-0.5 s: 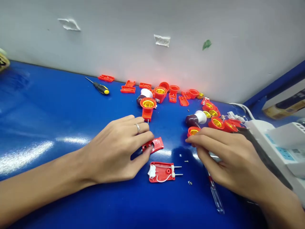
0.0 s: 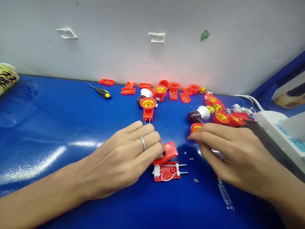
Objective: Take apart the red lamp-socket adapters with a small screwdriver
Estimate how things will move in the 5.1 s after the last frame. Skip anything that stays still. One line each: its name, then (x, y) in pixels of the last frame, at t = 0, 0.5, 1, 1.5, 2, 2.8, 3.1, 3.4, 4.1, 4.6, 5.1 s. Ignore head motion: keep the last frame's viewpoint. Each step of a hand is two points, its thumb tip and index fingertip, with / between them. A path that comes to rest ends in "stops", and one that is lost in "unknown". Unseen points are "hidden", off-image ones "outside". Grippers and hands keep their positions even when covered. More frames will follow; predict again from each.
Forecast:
red adapter base with plug prongs: (167, 172) (167, 173) (165, 169) (165, 171) (164, 172) (166, 174) (166, 174) (166, 177) (171, 179) (175, 183) (174, 183)
red adapter cover: (166, 153) (167, 158) (161, 146) (162, 147) (163, 147) (162, 148) (160, 147) (160, 148) (166, 161) (171, 176) (170, 175)
left hand: (155, 147)/(159, 156) (158, 151)/(158, 160) (143, 149)/(151, 153) (141, 148)/(150, 154) (138, 150)/(151, 156) (135, 153)/(150, 156) (135, 149)/(147, 156) (136, 147)/(149, 155) (156, 152)/(159, 164) (155, 166)/(164, 181) (158, 166)/(167, 180)
right hand: (202, 141)/(190, 141) (182, 170)/(176, 158) (171, 170)/(173, 167) (169, 167)/(172, 168) (167, 173)/(163, 164) (163, 176)/(167, 170) (166, 173)/(170, 170) (168, 177)/(170, 173) (193, 136)/(193, 148) (188, 180)/(178, 163) (186, 181)/(183, 167)

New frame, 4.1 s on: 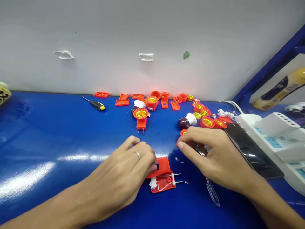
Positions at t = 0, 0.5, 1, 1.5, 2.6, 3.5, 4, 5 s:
red adapter cover: (160, 167) (166, 181) stops
left hand: (149, 159)/(152, 170) (148, 173)/(158, 187) (151, 173)/(160, 185) (147, 172)/(157, 184) (147, 176)/(154, 188) (152, 174)/(158, 187) (158, 183)/(166, 163) (160, 188)/(166, 166)
right hand: (180, 143)/(181, 153) (178, 184)/(169, 168) (179, 186)/(175, 172) (176, 183)/(175, 174) (174, 182)/(182, 181) (196, 188)/(194, 182) (182, 179)/(178, 186) unknown

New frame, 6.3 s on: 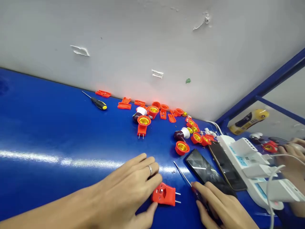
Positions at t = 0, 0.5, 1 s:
screwdriver with clear and red handle: (193, 188) (183, 175) (183, 175)
left hand: (153, 200)/(155, 199) (153, 176)/(153, 173) (166, 153)/(170, 146)
right hand: (202, 200)/(193, 183) (190, 187)/(186, 176) (193, 185)/(188, 175)

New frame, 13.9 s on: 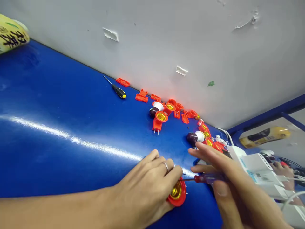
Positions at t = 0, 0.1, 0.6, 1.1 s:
red adapter base with plug prongs: (178, 201) (172, 183) hidden hidden
red lamp socket with brass thread: (176, 191) (173, 173) (171, 166) (170, 166)
screwdriver with clear and red handle: (199, 179) (194, 167) (190, 151) (194, 152)
left hand: (172, 191)/(176, 182) (171, 179)/(171, 174) (170, 172)/(167, 166) (171, 170)/(172, 161)
right hand: (213, 180)/(198, 151) (201, 169)/(192, 155) (194, 147)/(194, 129) (195, 148)/(196, 132)

